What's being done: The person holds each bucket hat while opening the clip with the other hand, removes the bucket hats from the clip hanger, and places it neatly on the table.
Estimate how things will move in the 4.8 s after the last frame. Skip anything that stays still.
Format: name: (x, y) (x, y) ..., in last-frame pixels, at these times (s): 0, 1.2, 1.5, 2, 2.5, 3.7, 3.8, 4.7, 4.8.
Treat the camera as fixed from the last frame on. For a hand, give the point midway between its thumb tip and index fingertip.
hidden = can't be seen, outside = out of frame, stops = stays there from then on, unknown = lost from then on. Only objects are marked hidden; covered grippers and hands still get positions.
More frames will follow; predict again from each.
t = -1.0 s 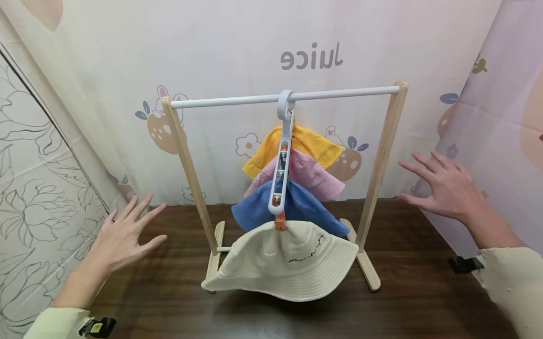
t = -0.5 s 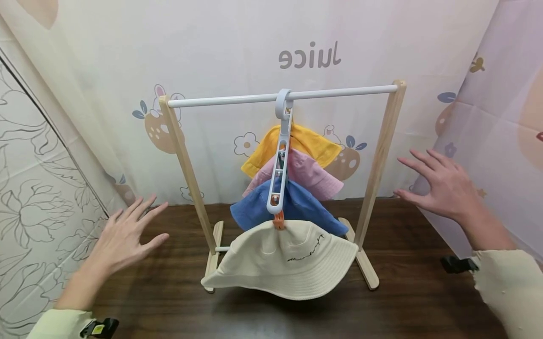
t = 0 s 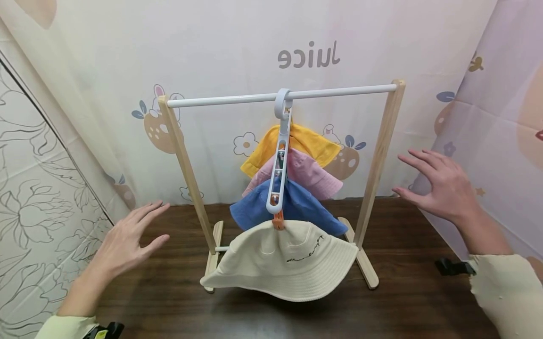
left hand: (176, 222) (185, 222) (187, 222) (195, 224) (209, 227) (232, 229) (234, 229) (245, 235) (246, 236)
right hand: (408, 173) (408, 175) (402, 176) (390, 179) (382, 185) (353, 192) (351, 193) (336, 199) (334, 200)

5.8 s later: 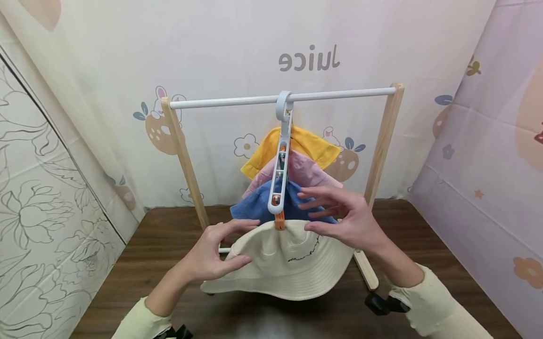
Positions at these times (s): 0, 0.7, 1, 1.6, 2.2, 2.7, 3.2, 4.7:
cream bucket hat: (282, 261) (283, 264) (284, 266) (285, 268) (286, 271) (286, 271) (285, 271) (287, 275)
left hand: (263, 243) (269, 246) (271, 248) stops
right hand: (312, 211) (303, 217) (298, 221) (293, 222) stops

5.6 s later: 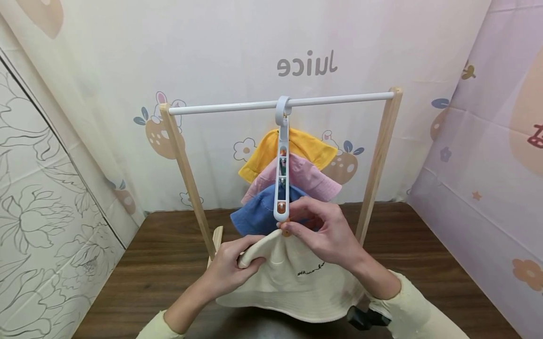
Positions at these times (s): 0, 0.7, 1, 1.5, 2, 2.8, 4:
gray clip hanger with colored clips: (283, 168) (283, 166) (284, 166) (283, 166) (285, 166) (292, 162) (297, 159)
left hand: (274, 253) (278, 264) (277, 266) (274, 266) (274, 267) (270, 267) (261, 263)
right hand: (291, 223) (293, 222) (292, 222) (289, 221) (293, 219) (316, 205) (342, 198)

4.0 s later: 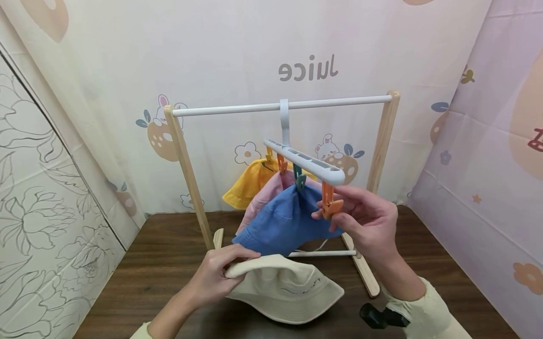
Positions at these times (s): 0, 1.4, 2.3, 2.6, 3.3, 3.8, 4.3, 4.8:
cream bucket hat: (278, 287) (270, 284) (257, 287) (249, 286) (232, 282) (220, 281) (207, 281) (191, 282)
gray clip hanger with colored clips: (297, 161) (294, 164) (283, 164) stops
left hand: (262, 265) (249, 262) (233, 264) (227, 264) (209, 262) (194, 261) (180, 263) (164, 264)
right hand: (342, 200) (328, 211) (329, 211) (329, 211) (334, 209) (340, 211) (345, 210) (350, 209)

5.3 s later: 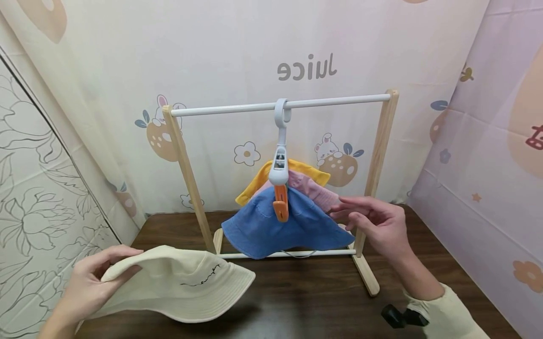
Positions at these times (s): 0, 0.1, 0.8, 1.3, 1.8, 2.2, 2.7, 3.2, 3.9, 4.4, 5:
cream bucket hat: (173, 283) (168, 282) (154, 281) (153, 279) (152, 279) (156, 283) (156, 285) (156, 286) (155, 284) stops
left hand: (146, 266) (141, 266) (124, 265) (125, 263) (128, 262) (136, 263) (140, 263) (141, 263) (145, 258) (149, 255) (143, 251)
right hand: (353, 207) (354, 207) (356, 205) (354, 201) (349, 200) (344, 200) stops

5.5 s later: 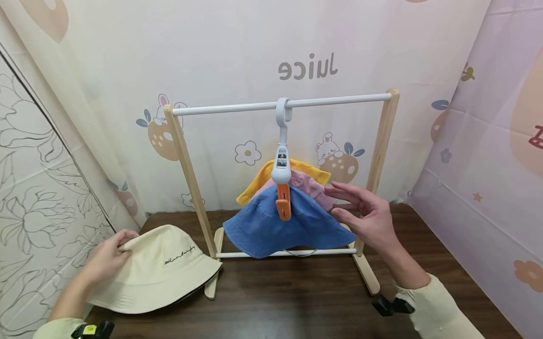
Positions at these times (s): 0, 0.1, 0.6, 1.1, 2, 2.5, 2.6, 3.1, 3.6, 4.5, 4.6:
left hand: (140, 247) (142, 247) (145, 257) (149, 258) (149, 256) (150, 254) (150, 253) (150, 246) (150, 241) (159, 236) (160, 237)
right hand: (342, 197) (342, 197) (342, 198) (344, 197) (345, 197) (345, 196) (345, 195) (348, 191) (347, 185) (351, 181) (351, 180)

